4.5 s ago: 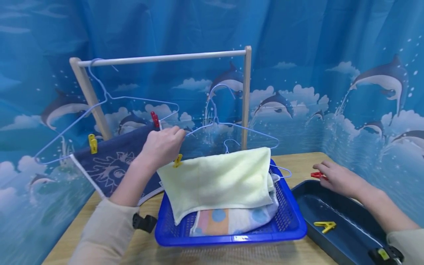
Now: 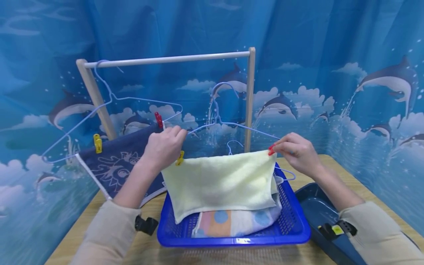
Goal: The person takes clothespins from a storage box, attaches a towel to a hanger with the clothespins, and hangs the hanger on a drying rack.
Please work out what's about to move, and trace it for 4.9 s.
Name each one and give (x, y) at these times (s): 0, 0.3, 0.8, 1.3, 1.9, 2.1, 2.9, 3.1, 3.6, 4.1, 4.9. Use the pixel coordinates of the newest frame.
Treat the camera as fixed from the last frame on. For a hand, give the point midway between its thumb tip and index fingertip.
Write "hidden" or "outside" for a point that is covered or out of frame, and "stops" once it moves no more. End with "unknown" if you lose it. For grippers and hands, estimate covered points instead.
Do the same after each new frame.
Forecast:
pale yellow towel: (221, 183) (221, 182) (220, 182) (218, 181) (207, 174) (200, 167) (152, 165) (144, 162) (144, 157) (147, 160) (148, 160)
light blue wire hanger: (221, 124) (221, 122) (218, 120) (212, 117) (195, 106) (182, 97) (137, 92) (126, 90) (124, 89) (134, 95) (135, 97)
red clothespin: (272, 151) (271, 152) (269, 154) (268, 147) (256, 133) (246, 120) (199, 115) (190, 111) (179, 107) (184, 112) (186, 113)
yellow clothespin: (180, 158) (180, 156) (180, 155) (175, 158) (159, 152) (149, 149) (102, 147) (93, 148) (97, 147) (108, 150) (108, 147)
left hand: (183, 140) (183, 140) (180, 138) (175, 137) (156, 127) (143, 124) (93, 119) (82, 118) (86, 119) (101, 121) (126, 120)
right hand: (275, 151) (273, 151) (271, 154) (272, 146) (279, 139) (274, 140) (249, 133) (248, 133) (247, 133) (247, 133) (251, 137)

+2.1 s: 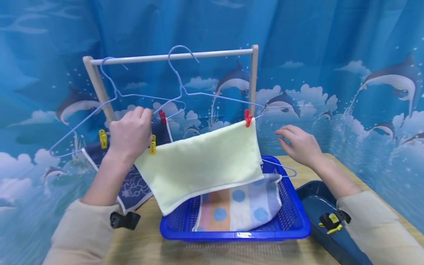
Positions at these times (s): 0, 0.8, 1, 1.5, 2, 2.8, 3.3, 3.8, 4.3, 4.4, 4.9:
pale yellow towel: (202, 163) (155, 161) (148, 158) (147, 154) (150, 156) (151, 156) (144, 153) stops
light blue wire hanger: (185, 95) (141, 89) (131, 87) (128, 87) (138, 92) stops
red clothespin: (248, 118) (202, 112) (192, 109) (182, 104) (187, 109) (189, 110) stops
yellow clothespin: (152, 145) (107, 143) (98, 144) (102, 143) (113, 145) (113, 142) stops
light blue wire hanger: (278, 166) (278, 166) (278, 166) (278, 166) (278, 166) (278, 166) (278, 166) (278, 166) (233, 153) stops
left hand: (147, 120) (99, 116) (89, 114) (92, 115) (107, 117) (131, 116) (175, 132) (195, 146) (203, 156) (203, 158) (202, 163)
right hand: (276, 137) (251, 131) (250, 131) (249, 130) (249, 131) (253, 134) (267, 141) (283, 156) (285, 176) (285, 180) (286, 186)

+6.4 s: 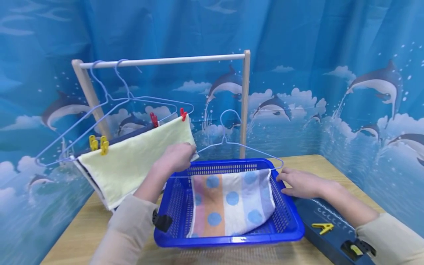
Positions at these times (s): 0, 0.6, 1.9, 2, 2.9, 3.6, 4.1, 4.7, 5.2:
polka dot striped towel: (232, 202) (230, 194) (227, 185) stops
light blue wire hanger: (225, 143) (215, 125) stops
yellow clothespin: (324, 227) (324, 227) (324, 227) (324, 227) (324, 227) (320, 224) (311, 209) (311, 201) (304, 195)
left hand: (191, 158) (181, 146) stops
right hand: (278, 187) (276, 187) (307, 182) (312, 189) (314, 210) (318, 222) (310, 206) (309, 199) (307, 200)

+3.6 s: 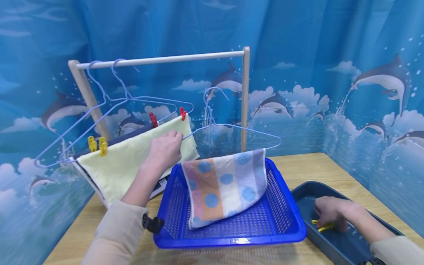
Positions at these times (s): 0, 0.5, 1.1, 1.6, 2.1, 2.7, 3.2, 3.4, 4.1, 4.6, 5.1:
yellow clothespin: (322, 226) (313, 210) (313, 202) (305, 196) (307, 179) (297, 161) (280, 153) (269, 153) (224, 158) (208, 156) (195, 158)
right hand: (321, 223) (312, 206) (311, 199) (309, 201) (308, 182) (294, 160) (277, 154) (266, 153) (223, 158) (208, 158) (195, 159)

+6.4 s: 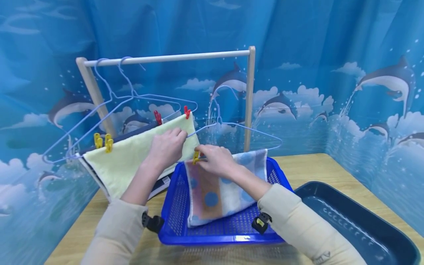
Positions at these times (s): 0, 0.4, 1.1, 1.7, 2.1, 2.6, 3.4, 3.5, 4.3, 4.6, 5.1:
light blue wire hanger: (220, 123) (219, 124) (220, 124) (220, 127) (220, 128) (220, 129) stops
right hand: (195, 157) (199, 159) (237, 152) (279, 156) (302, 168) (314, 205) (325, 230) (323, 229) (306, 219) (304, 215) (305, 213)

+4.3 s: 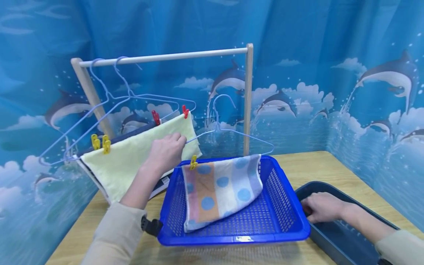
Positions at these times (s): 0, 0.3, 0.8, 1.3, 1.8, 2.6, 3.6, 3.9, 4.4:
red clothespin: hidden hidden (307, 209) (307, 209) (310, 206) (304, 180) (270, 159) (267, 157) (262, 150)
right hand: (306, 219) (305, 214) (305, 212) (304, 211) (307, 208) (300, 182) (267, 160) (267, 153) (261, 148)

